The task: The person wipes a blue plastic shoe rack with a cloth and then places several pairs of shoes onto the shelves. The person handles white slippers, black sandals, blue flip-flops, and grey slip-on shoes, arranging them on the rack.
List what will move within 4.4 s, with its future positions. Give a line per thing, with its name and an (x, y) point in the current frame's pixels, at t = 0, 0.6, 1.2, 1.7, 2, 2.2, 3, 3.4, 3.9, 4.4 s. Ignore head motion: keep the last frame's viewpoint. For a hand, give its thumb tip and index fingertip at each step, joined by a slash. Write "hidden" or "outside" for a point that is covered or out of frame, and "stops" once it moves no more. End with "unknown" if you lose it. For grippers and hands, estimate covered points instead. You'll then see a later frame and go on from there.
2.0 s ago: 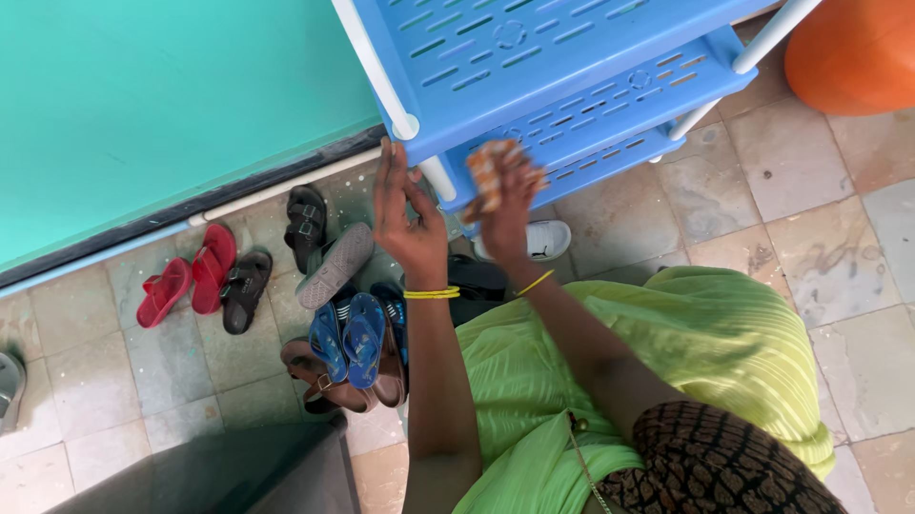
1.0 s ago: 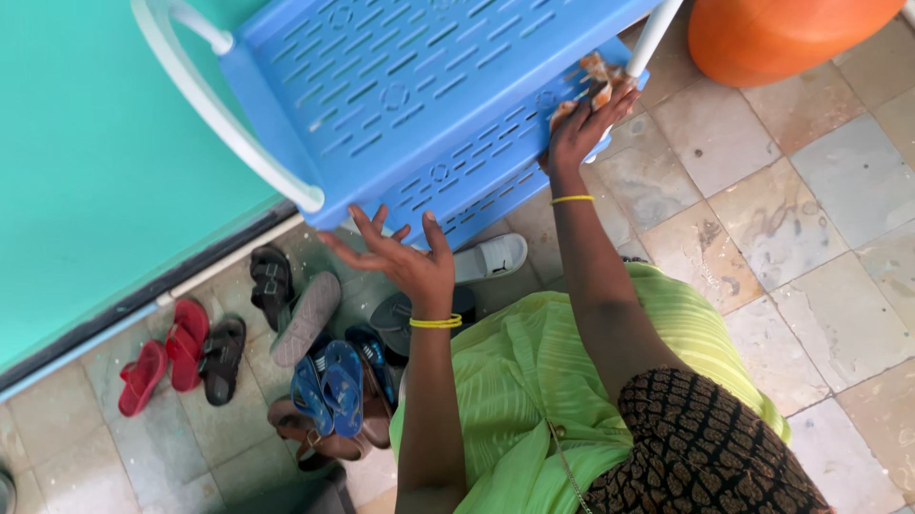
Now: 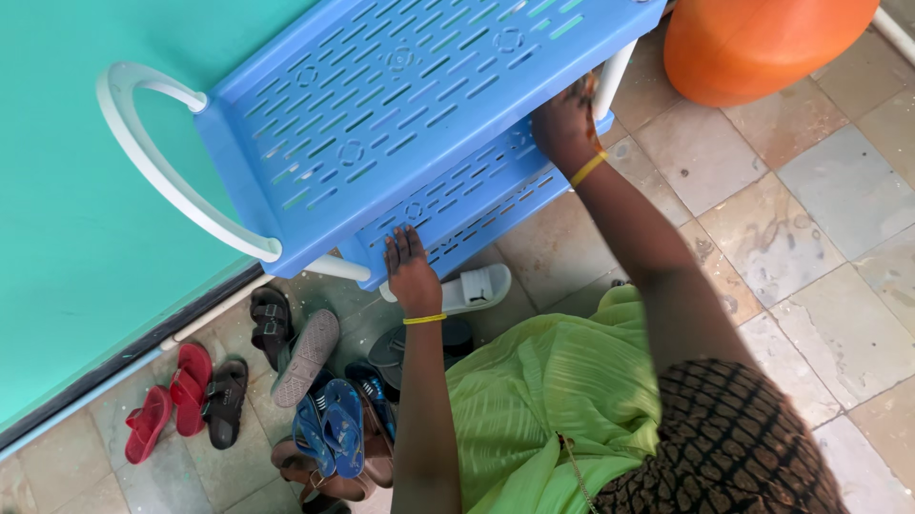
blue plastic shoe rack: (415, 128) (417, 134) (432, 126) (432, 107) (429, 117) (434, 117) (427, 115) (429, 123) (443, 139) (432, 152)
orange checkered cloth: (586, 89) (629, 126) (584, 172) hidden hidden hidden hidden hidden (475, 250) (395, 294)
left hand: (419, 251)/(406, 227) (419, 251)/(407, 227) (434, 266)/(423, 241) (432, 260)/(422, 254) (431, 266)/(421, 267) (442, 274)/(424, 256) (444, 270)/(418, 252) (438, 283)/(411, 261) (387, 306)/(367, 288) (382, 282)/(365, 272)
right hand: (538, 112)/(549, 85) (632, 137)/(641, 109) (581, 154)/(595, 126) (573, 172)/(581, 152) (572, 182)/(587, 160) (573, 185)/(587, 165) (551, 188)/(548, 175) (544, 187)/(537, 165) (476, 265)/(469, 250) (395, 292)/(399, 278)

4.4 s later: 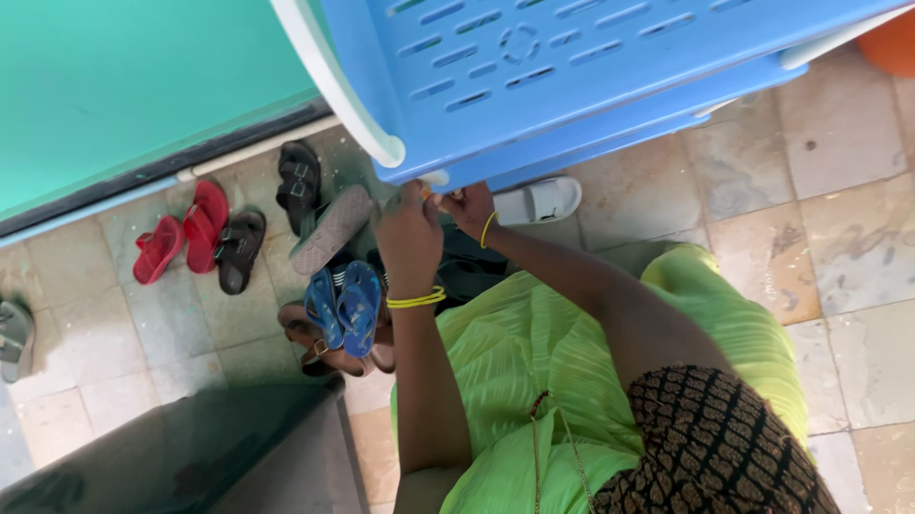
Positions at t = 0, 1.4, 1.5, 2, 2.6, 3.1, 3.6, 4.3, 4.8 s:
blue plastic shoe rack: (572, 64) (570, 66) (573, 66) (571, 63) (566, 46) stops
orange checkered cloth: (436, 200) (470, 201) (467, 202) (553, 184) (678, 158) (697, 116) (541, 175) hidden hidden
right hand: (437, 197)/(444, 182) (473, 203)/(473, 179) (470, 189)/(467, 172) (542, 174)/(531, 158) (685, 168)/(709, 140) (699, 89)/(700, 88) (556, 157)/(549, 163) (553, 134)/(557, 113) (620, 115)/(648, 98)

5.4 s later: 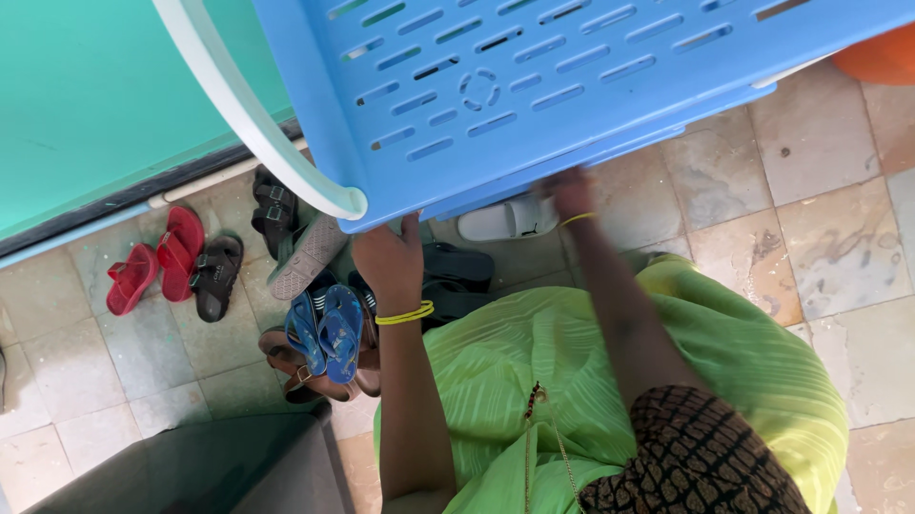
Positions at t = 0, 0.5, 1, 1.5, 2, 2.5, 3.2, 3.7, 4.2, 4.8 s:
blue plastic shoe rack: (540, 79) (547, 78) (555, 76) (577, 57) (619, 68) (641, 112) (459, 218) (455, 176) (439, 118) (502, 53)
orange checkered cloth: (546, 186) (503, 205) (462, 223) (477, 220) (543, 236) (620, 271) (663, 278) (699, 285) (670, 295) (681, 167)
left hand: (413, 212)/(390, 208) (421, 210)/(397, 207) (421, 213)/(401, 210) (423, 201)/(402, 199) (505, 231)/(478, 209) (655, 304)/(618, 276) (662, 322)/(620, 302) (701, 172)/(655, 154) (739, 27)/(704, 25) (643, 252)/(637, 238)
right hand: (545, 185)/(542, 185) (537, 182)/(533, 176) (462, 216)/(458, 201) (458, 221)/(447, 202) (561, 198)/(552, 188) (658, 215)/(626, 228) (583, 254)/(579, 243) (703, 238)/(702, 233) (597, 277)/(605, 262) (678, 112)/(708, 106)

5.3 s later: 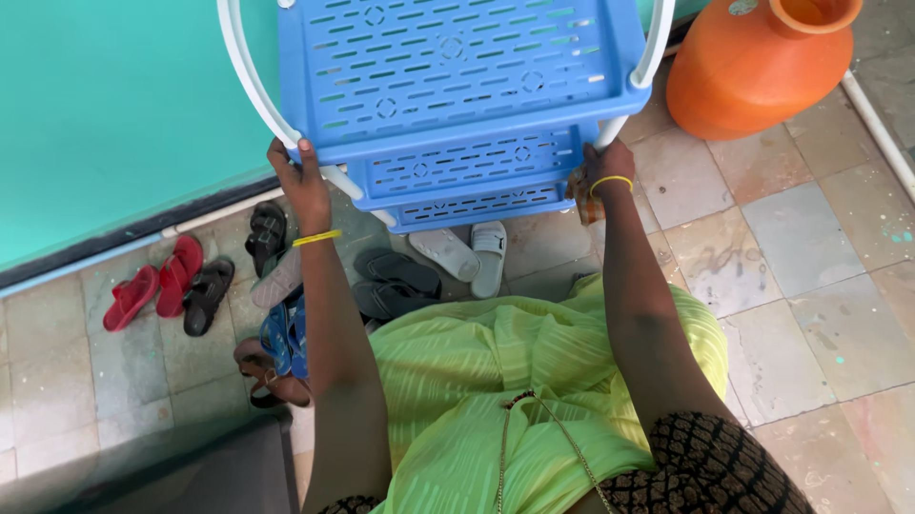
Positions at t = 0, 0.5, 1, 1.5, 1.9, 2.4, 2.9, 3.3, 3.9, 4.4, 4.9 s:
blue plastic shoe rack: (457, 100) (456, 123) (449, 134) (467, 105) (466, 121) (411, 114) (420, 129) (424, 132) (422, 126) stops
orange checkered cloth: (583, 193) (578, 207) (501, 249) (424, 238) (424, 234) (424, 229) (396, 248) (396, 248) (406, 238) (390, 235) (391, 241)
left hand: (308, 142)/(284, 132) (308, 197)/(286, 188) (373, 231)/(365, 222) (350, 214)/(334, 209) (360, 188)/(352, 186) (319, 168)/(308, 167) (299, 190)/(297, 184) (308, 192)/(304, 187) (346, 218)/(315, 187) (337, 216)/(306, 188) (337, 214)/(312, 191)
right hand: (585, 147)/(599, 150) (580, 159)/(597, 152) (529, 222)/(516, 217) (414, 217)/(414, 203) (397, 199)/(400, 188) (431, 213)/(426, 208) (406, 224)/(399, 214) (404, 226)/(393, 216) (418, 216)/(405, 204) (381, 209)/(371, 200) (367, 235)/(356, 228)

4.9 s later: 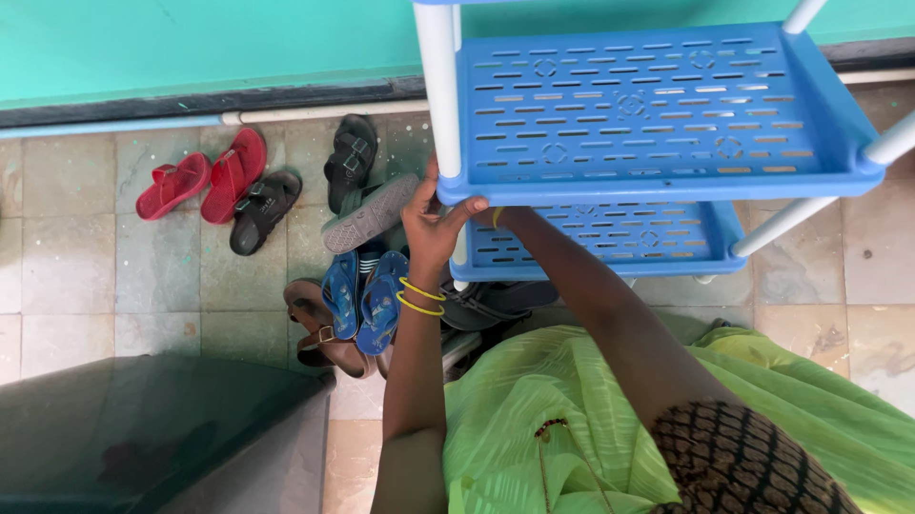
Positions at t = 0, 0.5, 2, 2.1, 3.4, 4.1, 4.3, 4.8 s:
orange checkered cloth: (498, 224) (493, 229) hidden (545, 219) (500, 243) (704, 229) (668, 235) (536, 235)
right hand: (471, 208)/(460, 196) (500, 227)/(493, 227) (484, 199)/(480, 195) (496, 229)/(490, 225) (491, 277)/(489, 273) (692, 259)/(683, 249) (650, 256)/(641, 245) (536, 277)/(520, 261)

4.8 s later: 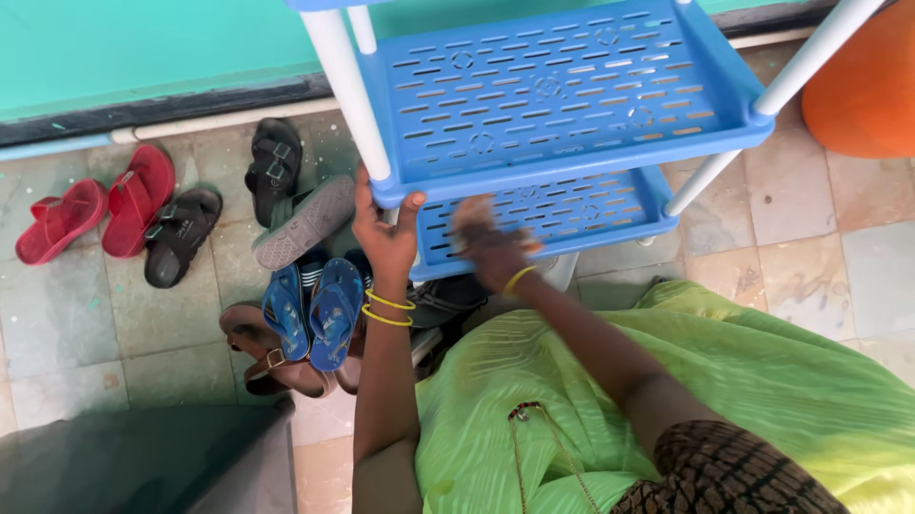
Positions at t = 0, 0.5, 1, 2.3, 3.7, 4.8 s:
blue plastic shoe rack: (558, 97) (553, 99) (555, 96) (564, 86) (567, 80) (561, 85)
orange checkered cloth: (476, 221) (548, 208) (534, 202) (640, 187) (431, 224) (431, 231)
right hand: (480, 263)/(463, 249) (541, 234)/(538, 215) (517, 195)/(529, 161) (585, 174)/(605, 149) (437, 238)/(437, 231) (435, 248)/(415, 232)

